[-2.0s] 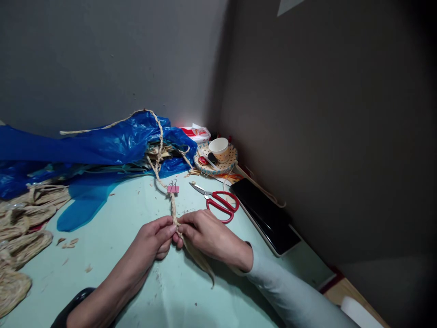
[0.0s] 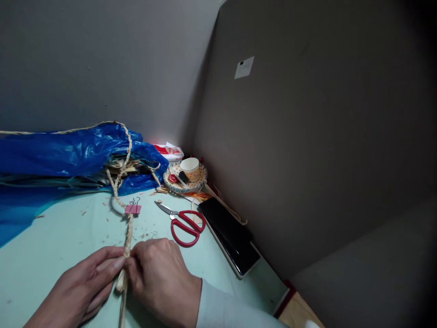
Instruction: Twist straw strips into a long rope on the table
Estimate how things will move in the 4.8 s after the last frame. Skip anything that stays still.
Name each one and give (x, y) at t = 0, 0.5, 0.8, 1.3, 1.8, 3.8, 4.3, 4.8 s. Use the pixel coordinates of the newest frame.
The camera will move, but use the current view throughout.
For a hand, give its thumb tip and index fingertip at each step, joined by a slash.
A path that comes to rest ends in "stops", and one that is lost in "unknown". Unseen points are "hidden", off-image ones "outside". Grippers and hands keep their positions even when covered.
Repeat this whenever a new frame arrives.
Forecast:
long straw strip: (225, 206) (225, 206) (208, 189) (196, 187) (134, 297) (87, 327) (87, 321) (100, 316)
right hand: (130, 263)/(133, 271) (153, 245)/(147, 251) (219, 189)/(215, 191) (200, 192)/(199, 198) (128, 247)/(135, 274) (106, 286)/(100, 288) (121, 254)/(127, 268) (127, 255)/(127, 265)

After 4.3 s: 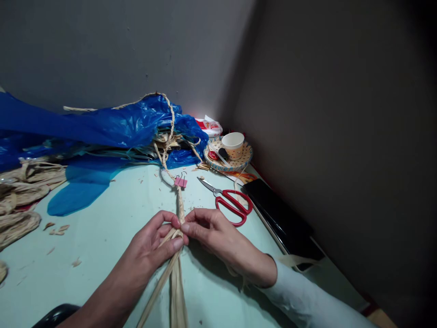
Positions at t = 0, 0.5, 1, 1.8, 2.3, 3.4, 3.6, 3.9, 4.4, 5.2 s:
long straw strip: (160, 282) (169, 278) (170, 286) (108, 272) (164, 278) hidden hidden (162, 290) hidden hidden
left hand: (190, 230)/(179, 228) (180, 227)/(175, 238) (181, 235)/(176, 245) (162, 219)/(158, 222) (183, 226)/(178, 232) (178, 233)/(181, 240) (179, 237)/(186, 239) (180, 235)/(184, 234) (174, 237)/(173, 248) (169, 249)/(167, 265)
right hand: (178, 225)/(182, 237) (182, 225)/(183, 234) (176, 226)/(180, 238) (182, 228)/(182, 237) (177, 229)/(179, 240) (175, 227)/(177, 238) (178, 227)/(179, 237) (179, 229)/(179, 237) (177, 229)/(175, 235) (177, 230)/(176, 251)

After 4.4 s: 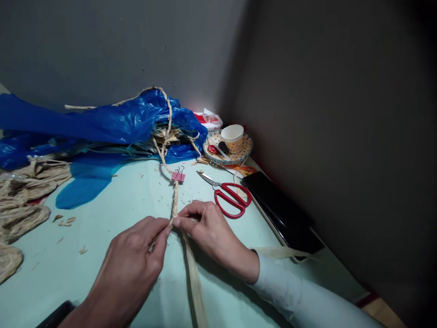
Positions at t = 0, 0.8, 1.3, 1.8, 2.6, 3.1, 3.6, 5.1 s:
long straw strip: hidden hidden hidden (211, 285) (201, 289) (195, 287) (207, 288) hidden
left hand: (173, 227)/(172, 239) (167, 238)/(167, 253) (159, 242)/(172, 242) (173, 229)/(171, 232) (185, 221)/(179, 229) (184, 222)/(176, 238) (182, 218)/(176, 238) (184, 226)/(179, 244)
right hand: (175, 220)/(174, 226) (175, 222)/(174, 240) (173, 224)/(175, 242) (172, 221)/(174, 233) (185, 222)/(183, 206) (180, 228)/(193, 235) (183, 232)/(201, 246) (190, 248)/(190, 250)

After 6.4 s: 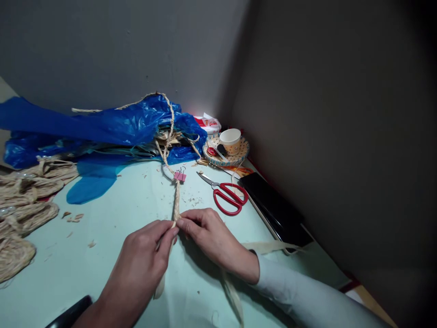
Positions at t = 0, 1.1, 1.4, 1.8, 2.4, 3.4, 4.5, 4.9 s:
left hand: (180, 228)/(179, 242) (173, 233)/(173, 236) (181, 219)/(181, 225) (186, 224)/(177, 237) (185, 229)/(181, 239) (180, 230)/(175, 230) (178, 260)/(191, 244) (177, 237)/(179, 236)
right hand: (179, 220)/(186, 240) (182, 224)/(181, 242) (179, 223)/(173, 242) (181, 227)/(180, 223) (189, 249)/(180, 246) (175, 229)/(180, 246) (177, 231)/(179, 246) (171, 235)/(178, 236)

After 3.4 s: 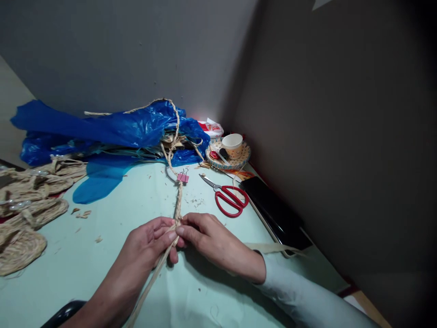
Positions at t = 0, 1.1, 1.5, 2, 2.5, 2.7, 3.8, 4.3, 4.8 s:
braided straw rope: (179, 202) (179, 204) (181, 203) (182, 205) (183, 206) stops
left hand: (183, 228)/(177, 229) (180, 258)/(192, 243) (181, 234)/(182, 234) (189, 232)/(183, 236) (191, 235)/(180, 247) (191, 239)/(183, 245) (181, 236)/(179, 235) (183, 236)/(178, 243) (183, 244)/(173, 249)
right hand: (178, 227)/(183, 244) (180, 229)/(182, 243) (175, 231)/(181, 234) (186, 235)/(185, 244) (189, 246)/(192, 255) (187, 267)/(184, 261) (179, 232)/(184, 249) (182, 233)/(187, 248) (177, 234)/(180, 246)

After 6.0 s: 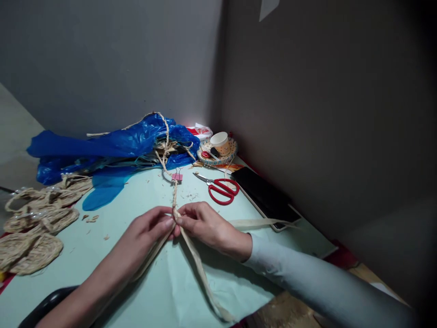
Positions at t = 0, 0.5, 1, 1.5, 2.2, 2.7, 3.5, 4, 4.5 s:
flat straw strip: (258, 222) (258, 222) (258, 222) (258, 222) (258, 222) (258, 222) (201, 242) (201, 230) (184, 226)
left hand: (177, 220)/(175, 223) (182, 228)/(175, 236) (180, 227)/(177, 234) (182, 229)/(182, 228) (181, 226)/(181, 229) unknown
right hand: (175, 220)/(175, 232) (181, 227)/(178, 221) (179, 227)/(186, 234) (172, 224)/(176, 226) (178, 222)/(181, 230) (244, 171)/(239, 176) (216, 238)/(198, 246) (205, 233)/(204, 231) (188, 223)/(188, 228)

